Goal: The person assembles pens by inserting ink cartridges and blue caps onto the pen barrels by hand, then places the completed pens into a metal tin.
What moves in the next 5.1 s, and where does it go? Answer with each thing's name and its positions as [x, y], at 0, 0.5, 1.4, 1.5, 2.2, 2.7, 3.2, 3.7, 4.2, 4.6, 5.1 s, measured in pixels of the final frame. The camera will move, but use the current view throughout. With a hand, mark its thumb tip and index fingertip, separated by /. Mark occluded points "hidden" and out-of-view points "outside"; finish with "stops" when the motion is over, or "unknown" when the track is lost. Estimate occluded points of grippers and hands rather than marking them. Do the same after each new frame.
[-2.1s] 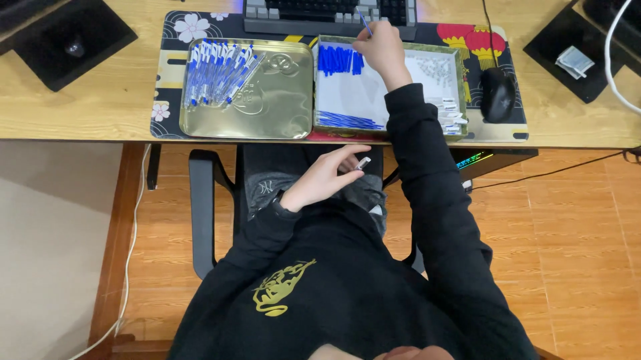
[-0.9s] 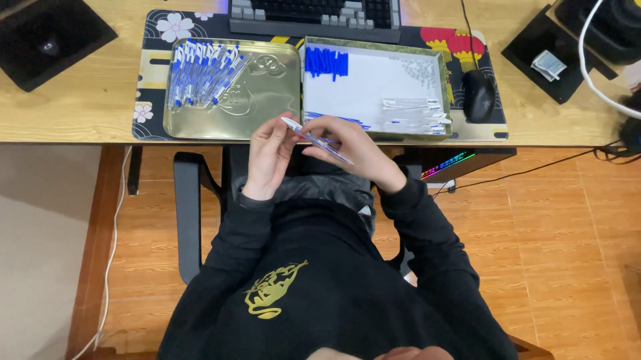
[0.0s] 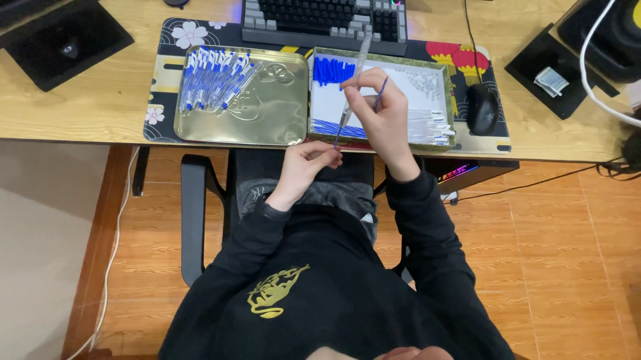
clear pen barrel with white clip: [359, 68] [369, 66] [346, 91] [358, 73] [412, 51] [318, 108] [342, 109] [410, 86] [417, 113] [415, 113] hidden
thin blue ink refill: [381, 93] [373, 100] [353, 111] [366, 98] [414, 57] [334, 120] [350, 100] [409, 80] [434, 112] [429, 104] [398, 122]
blue ink cartridge: [340, 134] [330, 121] [326, 127] [332, 118] [319, 105] [314, 119] [339, 124] hidden hidden hidden hidden
left hand: [337, 152]/[340, 147] [329, 145]/[333, 141] [325, 142]/[327, 137] [326, 142]/[328, 137] [319, 133]/[325, 132] [320, 138]/[323, 132] [297, 125]/[299, 114] [302, 127]/[306, 116] [309, 129]/[313, 120] [312, 131]/[318, 123] [254, 101]/[255, 99]
right hand: [348, 86]/[343, 83] [347, 96]/[345, 83] [329, 114]/[331, 113] [340, 97]/[350, 107] [409, 73]/[418, 73] [320, 129]/[317, 126] [349, 109]/[351, 109] [405, 83]/[404, 91] [427, 126]/[426, 122] [420, 112]/[427, 116] [387, 128]/[384, 126]

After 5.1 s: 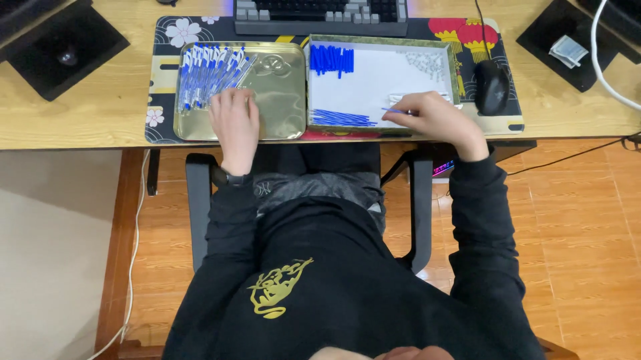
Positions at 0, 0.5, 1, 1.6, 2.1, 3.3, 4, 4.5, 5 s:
thin blue ink refill: [398, 111] [370, 145] [363, 151] [356, 153] [357, 143] [341, 139] [369, 143] [352, 153] [342, 162]
clear pen with white clip: [242, 77] [244, 79] [244, 91] [254, 93] [285, 139] [298, 122] [323, 129] [311, 134] [315, 132]
left hand: [250, 99]/[251, 97] [243, 103]/[240, 98] [243, 107]/[238, 101] [226, 100]/[208, 84] [261, 111]/[253, 91] [300, 128]/[298, 118] [323, 136]/[321, 121] [312, 130]/[312, 120] [313, 131]/[310, 117]
right hand: [386, 118]/[384, 116] [363, 151]/[359, 148] [357, 157]/[350, 151] [349, 162]/[341, 157] [350, 145]/[330, 142] [330, 144]/[320, 140] [347, 135]/[332, 137] [331, 145]/[320, 141] [326, 148]/[318, 134]

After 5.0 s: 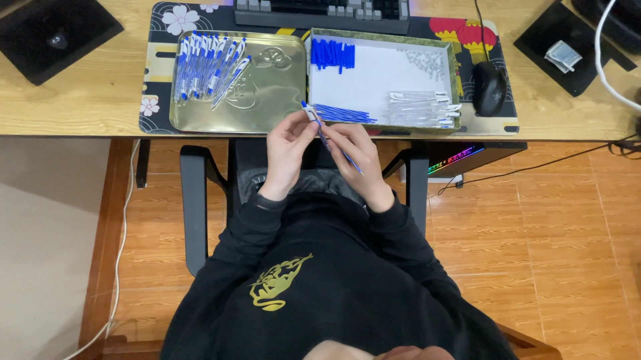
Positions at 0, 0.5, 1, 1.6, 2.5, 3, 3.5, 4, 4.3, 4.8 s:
thin blue ink refill: [346, 155] [364, 140] [372, 123] [368, 137] [379, 47] [334, 32] [320, 35] [328, 35] [333, 77] [341, 121]
clear pen with white clip: [319, 124] [323, 134] [327, 136] [332, 138] [330, 139] [326, 134] [324, 135] [327, 142] [330, 145] [329, 122]
blue pen plunger cap: hidden hidden hidden [343, 130] [349, 64] [341, 64] hidden hidden hidden hidden
left hand: [316, 124]/[313, 109] [327, 133]/[322, 121] [333, 137]/[326, 122] [340, 141]/[331, 133] [336, 140]/[338, 126] [330, 133]/[332, 119] [330, 132]/[332, 121] [330, 131]/[326, 102] [318, 124]/[316, 108] [312, 122]/[318, 116]
right hand: [329, 140]/[322, 125] [345, 132]/[331, 129] [361, 122]/[345, 110] [341, 133]/[339, 123] [352, 44]/[347, 53] [332, 36]/[343, 42] [317, 40]/[328, 37] [328, 38]/[331, 41] [328, 74]/[323, 71] [321, 126]/[316, 117]

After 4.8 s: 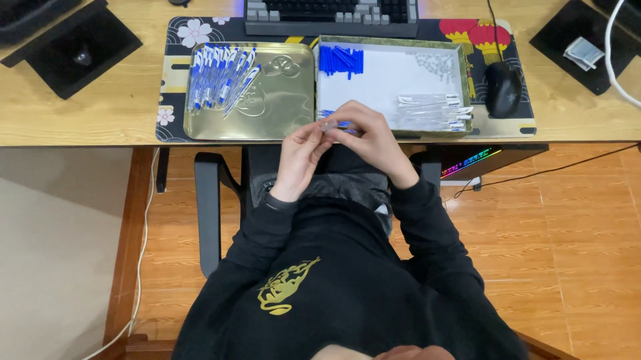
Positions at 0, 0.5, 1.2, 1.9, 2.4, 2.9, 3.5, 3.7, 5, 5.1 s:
thin blue ink refill: [346, 126] [397, 75] [397, 72] [431, 41] [344, 112] [347, 106] [412, 60] [432, 64] stops
clear pen with white clip: [335, 127] [374, 36] [412, 48] [442, 27] [347, 93] [344, 100] [402, 44] [422, 70] [420, 83] [420, 83]
blue ink cartridge: hidden [347, 116] [341, 107] [326, 104] [327, 109] [345, 117] hidden hidden hidden hidden
left hand: [319, 127]/[325, 122] [340, 143]/[346, 136] [334, 138]/[340, 130] [331, 133]/[337, 126] [339, 137]/[344, 125] [340, 139]/[349, 129] [339, 137]/[349, 130] [339, 138]/[350, 131] [291, 107]/[295, 95] [269, 96]/[272, 87]
right hand: [326, 132]/[321, 123] [361, 61]/[362, 59] [357, 65]/[355, 70] [426, 50]/[447, 57] [335, 118]/[326, 111] [360, 112]/[354, 104] [412, 68]/[416, 53] [431, 75]/[433, 75] [425, 62]/[448, 76] [426, 63]/[446, 81]

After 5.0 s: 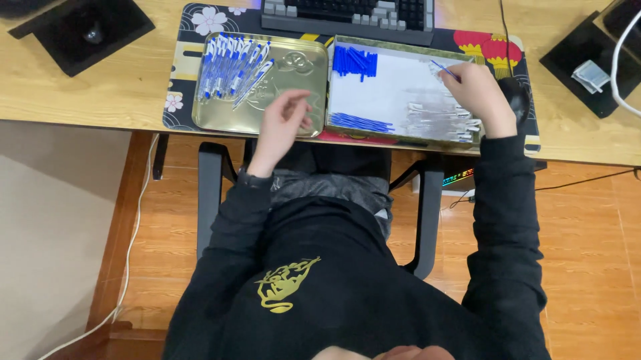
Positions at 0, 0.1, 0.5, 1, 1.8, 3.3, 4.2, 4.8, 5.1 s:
thin blue ink refill: [445, 70] [447, 72] [505, 67] [510, 82] [488, 95] [523, 118] [383, 147] [374, 151] [366, 155]
clear pen with white clip: [253, 84] [253, 84] [256, 74] [257, 76] [282, 94] [340, 128] [341, 143] [342, 136] [336, 127]
left hand: [304, 105]/[310, 94] [283, 92]/[286, 84] [260, 89]/[260, 87] [258, 90]/[256, 82] [281, 103]/[278, 78] [331, 128]/[343, 126] [341, 134]/[346, 123] [341, 134]/[339, 120] [340, 132]/[331, 116]
right hand: [441, 72]/[463, 89] [442, 73]/[461, 93] [505, 71]/[503, 83] [512, 89]/[516, 79] [495, 96]/[502, 82] [509, 116]/[492, 114] [361, 133]/[347, 133] [353, 138]/[344, 133] [350, 140]/[343, 132]

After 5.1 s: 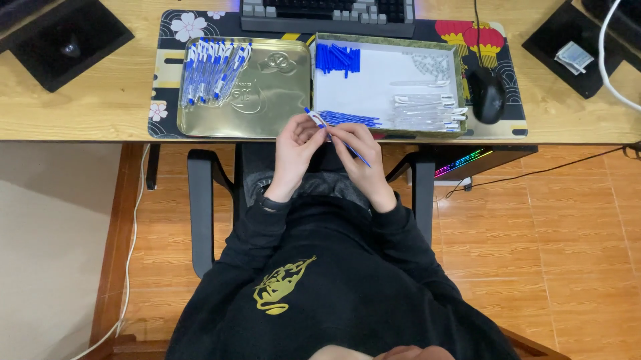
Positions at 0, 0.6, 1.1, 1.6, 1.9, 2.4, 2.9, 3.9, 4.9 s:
thin blue ink refill: [353, 150] [347, 156] [374, 151] [374, 147] [363, 138] [357, 138] [368, 120] [372, 130] [438, 101]
clear pen with white clip: [320, 124] [319, 125] [334, 143] [335, 146] [331, 143] [331, 143] [332, 145] [337, 144] [342, 151]
left hand: [326, 129]/[317, 113] [322, 127]/[317, 115] [339, 141]/[335, 127] [341, 142]/[340, 129] [336, 137]/[334, 124] [331, 132]/[332, 121] [344, 143]/[338, 129] [344, 150]/[335, 141] [346, 154]/[349, 137]
right hand: [336, 136]/[328, 129] [331, 141]/[323, 126] [345, 134]/[343, 141] [342, 136]/[339, 137] [343, 135]/[336, 135] [343, 137]/[337, 130] [361, 128]/[348, 122] [345, 135]/[343, 132] [406, 99]/[401, 97]

